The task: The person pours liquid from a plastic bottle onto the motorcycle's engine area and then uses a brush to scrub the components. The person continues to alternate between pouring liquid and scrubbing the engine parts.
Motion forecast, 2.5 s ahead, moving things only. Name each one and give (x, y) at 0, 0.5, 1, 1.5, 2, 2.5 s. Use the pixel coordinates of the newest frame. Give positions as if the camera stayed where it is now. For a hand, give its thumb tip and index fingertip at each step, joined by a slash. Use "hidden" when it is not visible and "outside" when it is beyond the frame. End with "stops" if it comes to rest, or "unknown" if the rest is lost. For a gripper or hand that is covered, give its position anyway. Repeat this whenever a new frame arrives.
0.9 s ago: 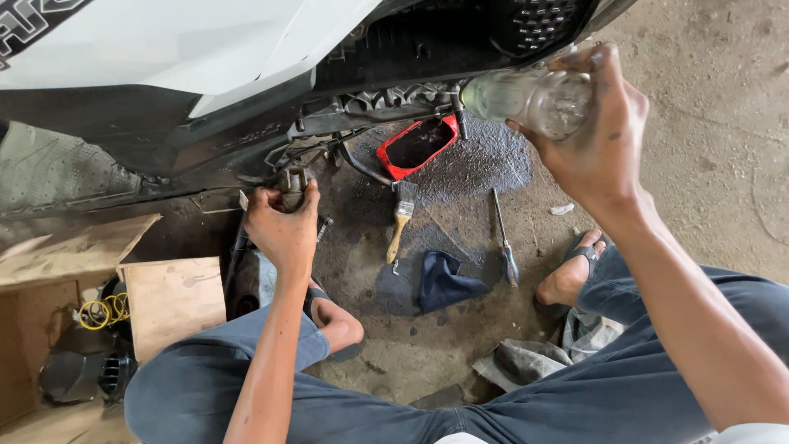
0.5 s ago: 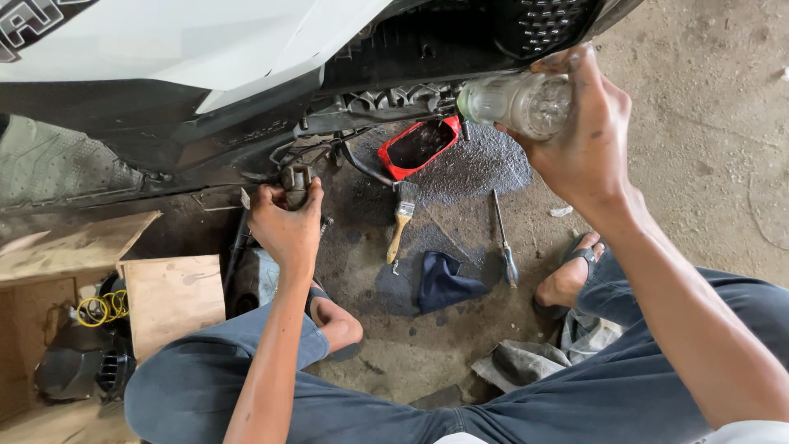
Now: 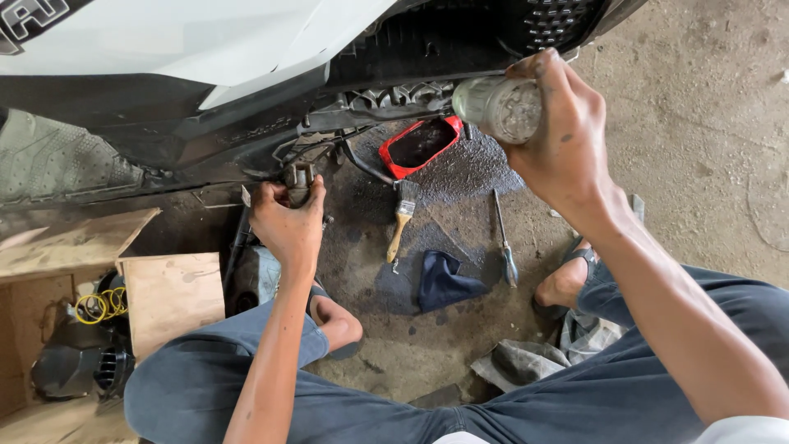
clear plastic bottle: (501, 107) (594, 103) (566, 97) (553, 103) (542, 112) (542, 106)
right hand: (486, 119)/(517, 68) (599, 119)/(663, 68) (564, 112)/(620, 77) (557, 115)/(604, 86) (546, 113)/(594, 90) (550, 114)/(593, 94)

